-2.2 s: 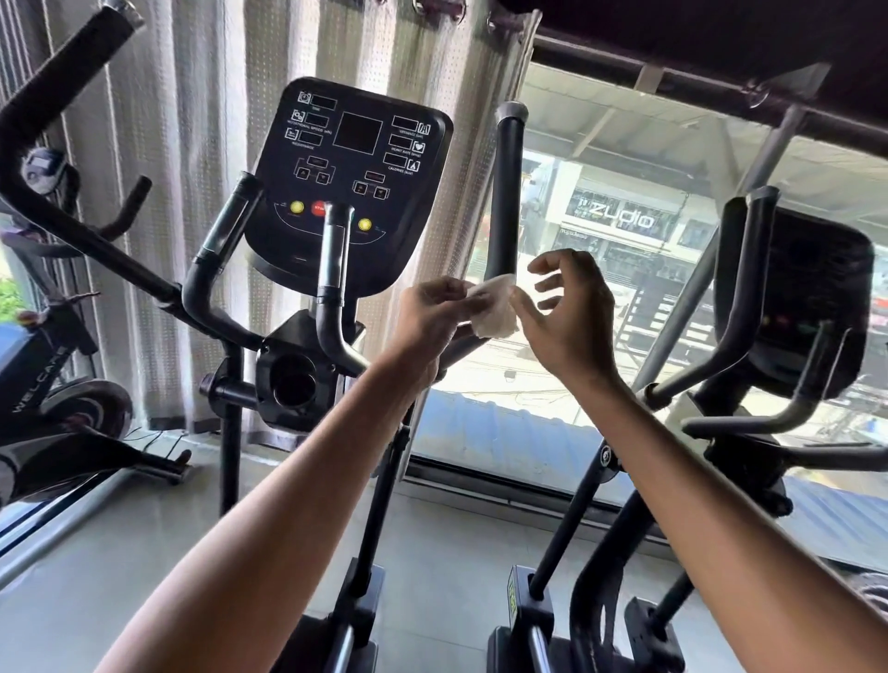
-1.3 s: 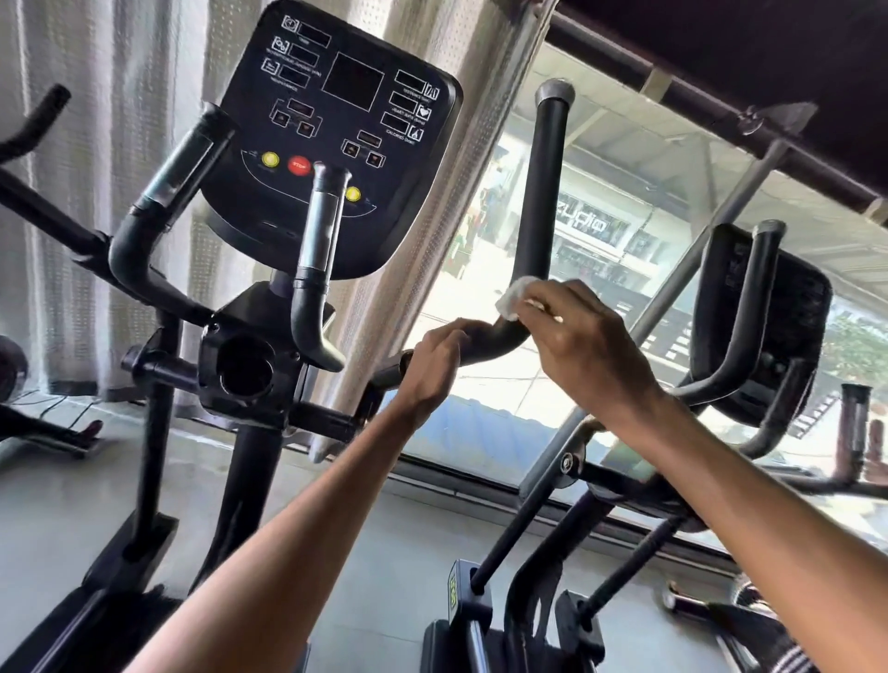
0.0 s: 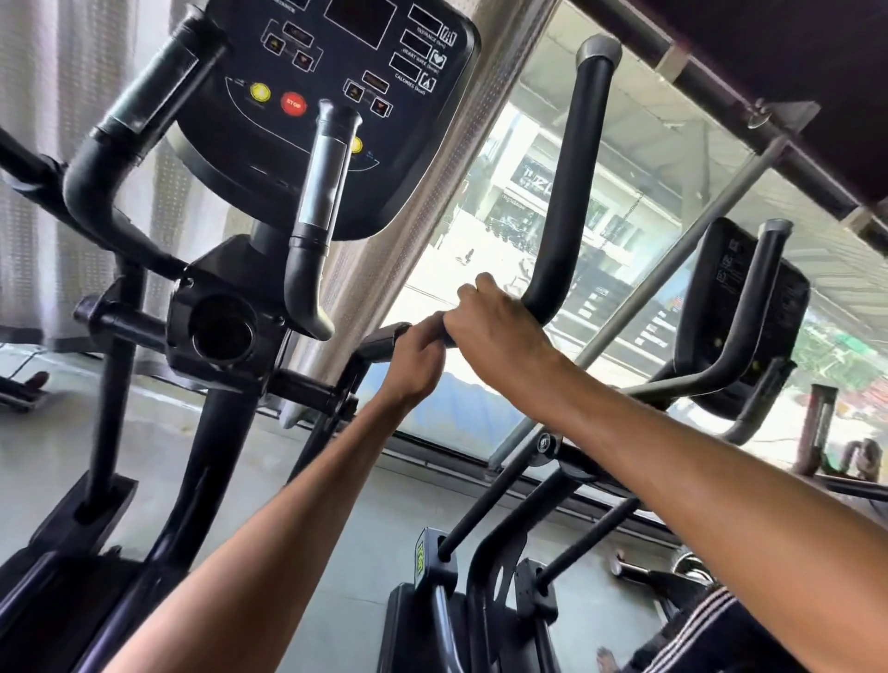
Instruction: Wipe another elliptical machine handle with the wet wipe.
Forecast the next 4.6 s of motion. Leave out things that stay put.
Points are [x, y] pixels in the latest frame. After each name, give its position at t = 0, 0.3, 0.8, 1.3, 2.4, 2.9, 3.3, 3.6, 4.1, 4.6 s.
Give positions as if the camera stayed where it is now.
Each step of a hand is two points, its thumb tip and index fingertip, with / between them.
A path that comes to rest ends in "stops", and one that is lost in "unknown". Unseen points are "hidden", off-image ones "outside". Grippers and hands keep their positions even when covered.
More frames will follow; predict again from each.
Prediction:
white wet wipe: [510, 305] [481, 319] [394, 325] [391, 330] [503, 309] [532, 324] [504, 358] [505, 344] [463, 360] [522, 331]
left hand: [431, 354]/[459, 350] [420, 360]/[447, 325] [388, 377]/[407, 343] [380, 383]/[388, 346] [431, 351]/[454, 318] [502, 292]/[529, 304] [520, 282]/[515, 305] [561, 294]/[538, 310] [548, 305]/[544, 330] [527, 317]/[518, 330]
right hand: [481, 313]/[461, 316] [505, 303]/[493, 312] [425, 323]/[416, 321] [413, 321]/[408, 321] [540, 320]/[512, 311] [533, 336]/[536, 324] [507, 357]/[518, 361] [498, 349]/[497, 348] [475, 351]/[461, 352] [521, 345]/[516, 339]

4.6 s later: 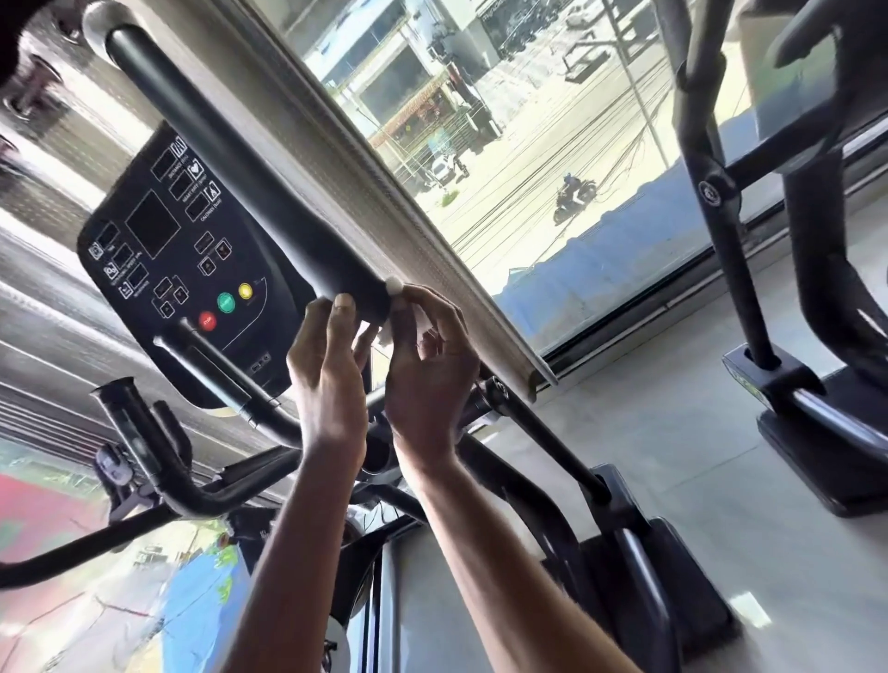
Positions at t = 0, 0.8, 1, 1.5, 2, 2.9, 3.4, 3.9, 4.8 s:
white wet wipe: [394, 289] [433, 328] [440, 342] [424, 332] [415, 319] [398, 304] [385, 307] [401, 311] [435, 316]
left hand: [350, 301]/[368, 311] [391, 348]/[387, 311] [388, 346]/[385, 319] [384, 349]/[386, 321] [392, 344]/[389, 320] [393, 295]/[386, 285] [389, 300]/[379, 298] [394, 290]/[391, 293] [411, 329]/[399, 333]
right hand: [406, 300]/[404, 296] [433, 332]/[432, 332] [443, 331]/[445, 336] [427, 331]/[430, 332] [418, 307]/[419, 304] [410, 303]/[406, 302] [397, 300]/[392, 300] [409, 306]/[404, 309] [439, 316]/[432, 314]

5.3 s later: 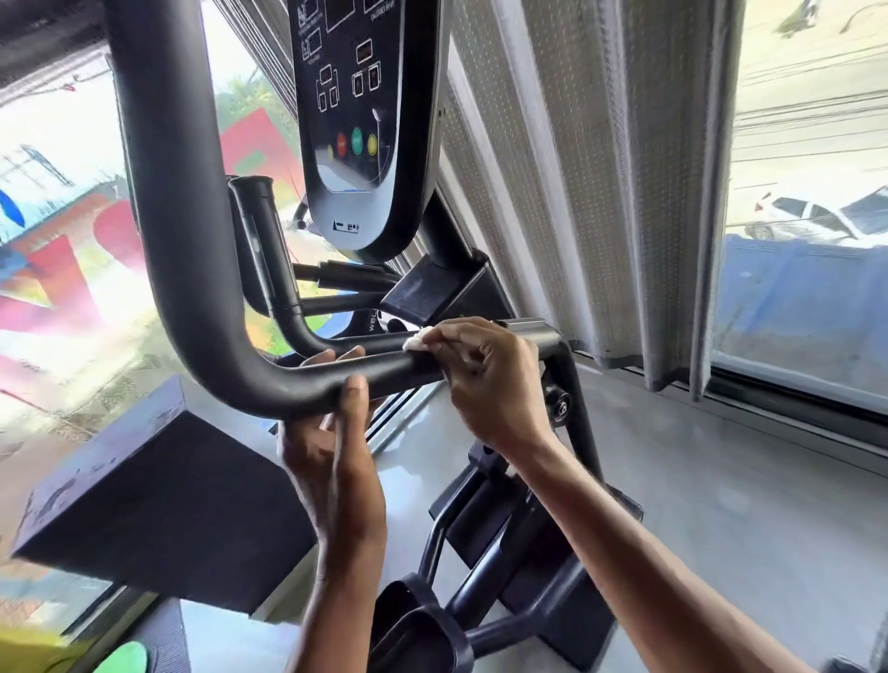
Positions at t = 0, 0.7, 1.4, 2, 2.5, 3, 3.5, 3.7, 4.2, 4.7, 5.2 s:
white wet wipe: [418, 340] [278, 350] [436, 337] [483, 392] [369, 481] [233, 529] [196, 602] [189, 593] [195, 469] [218, 419] [220, 304]
left hand: [354, 373]/[352, 350] [262, 412]/[278, 378] [285, 403]/[278, 374] [351, 409]/[325, 374] [376, 496]/[367, 464] [236, 523]/[234, 537] [180, 562]/[201, 558] [171, 535]/[179, 547] [189, 458]/[175, 435] [207, 403]/[213, 399] [204, 308]/[218, 298]
right hand: [438, 342]/[427, 337] [308, 366]/[294, 351] [459, 353]/[442, 333] [487, 386]/[481, 390] [382, 471]/[379, 470] [254, 564]/[255, 535] [176, 620]/[206, 583] [168, 617]/[199, 571] [198, 481]/[203, 447] [212, 405]/[222, 397] [217, 314]/[228, 304]

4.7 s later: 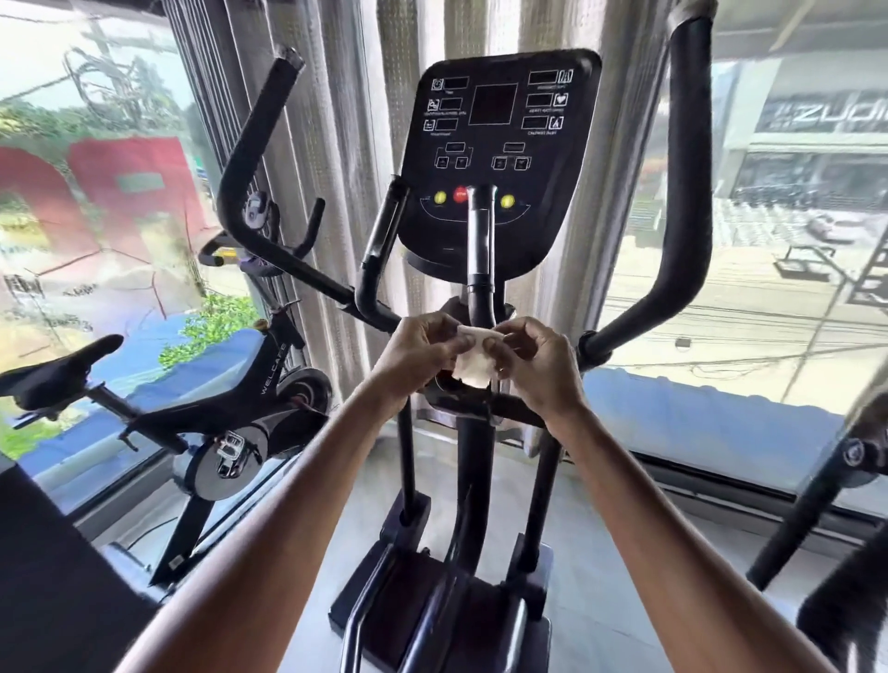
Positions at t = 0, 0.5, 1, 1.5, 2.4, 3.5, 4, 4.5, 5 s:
white wet wipe: [476, 357] [499, 261] [478, 183] [496, 197] [480, 212] [498, 236] [482, 186] [476, 178] [468, 187]
left hand: [472, 341]/[465, 341] [477, 262]/[471, 260] [473, 239]/[485, 233] [472, 252]/[488, 232] [474, 254]/[483, 238] [468, 271]/[484, 265] [466, 256]/[483, 261] stops
right hand: [487, 339]/[499, 333] [497, 267]/[504, 262] [473, 202]/[469, 195] [496, 205]/[495, 201] [489, 220]/[489, 215] [496, 247]/[496, 241] [491, 189]/[492, 182] [466, 180]/[476, 184] [475, 198]/[472, 198]

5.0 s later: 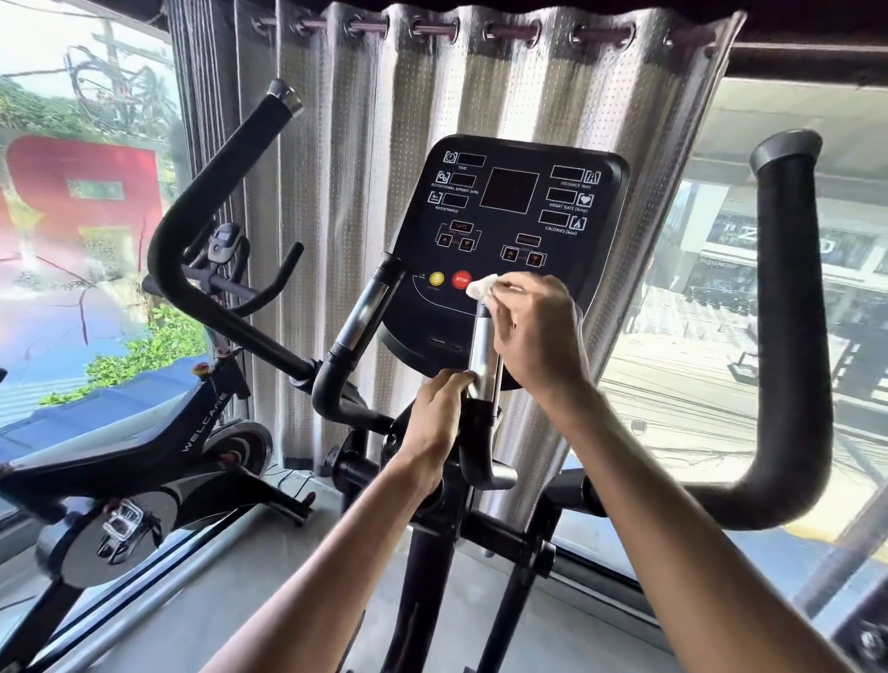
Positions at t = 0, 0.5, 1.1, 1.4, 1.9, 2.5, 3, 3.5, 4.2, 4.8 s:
white wet wipe: [483, 289] [491, 342] [452, 376] [493, 375] [465, 389] [512, 310] [499, 344] [501, 422] [467, 428] [484, 430]
left hand: [469, 376]/[489, 382] [463, 408]/[482, 397] [458, 432]/[482, 411] [457, 427]/[480, 411] [456, 430]/[483, 415] [472, 407]/[484, 414] [469, 408]/[483, 414] [468, 411]/[486, 420] [442, 414]/[464, 428] [471, 411]/[476, 417]
right hand: [490, 304]/[486, 302] [501, 360]/[495, 351] [461, 378]/[460, 377] [500, 384]/[500, 383] [474, 401]/[476, 392] [506, 327]/[504, 317] [496, 362]/[498, 354] [497, 439]/[502, 426] [474, 449]/[469, 429] [485, 453]/[495, 443]

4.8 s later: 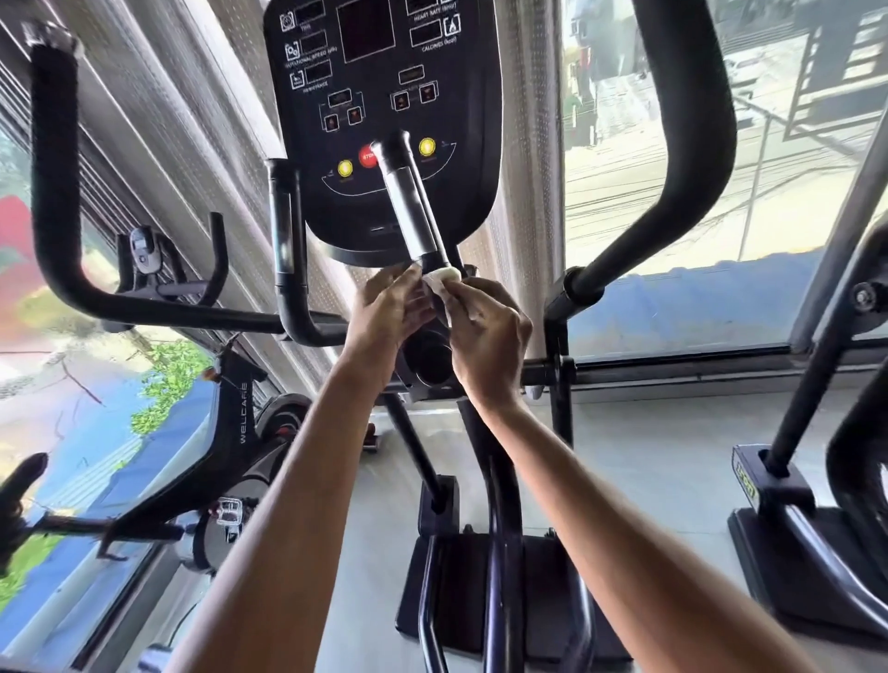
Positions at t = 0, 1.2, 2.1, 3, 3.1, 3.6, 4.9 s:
white wet wipe: [441, 280] [485, 357] [463, 300] [419, 293] [420, 321] hidden [436, 288]
left hand: [421, 270]/[430, 273] [439, 271]/[440, 275] [435, 277]/[438, 276] [426, 332]/[440, 321] [434, 343]/[441, 330] [458, 355]/[461, 344] [424, 334]/[447, 319]
right hand: [452, 299]/[457, 287] [485, 352]/[487, 351] [479, 302]/[475, 302] [440, 294]/[425, 298] [438, 311]/[427, 317] [447, 354]/[452, 359] [453, 284]/[449, 280]

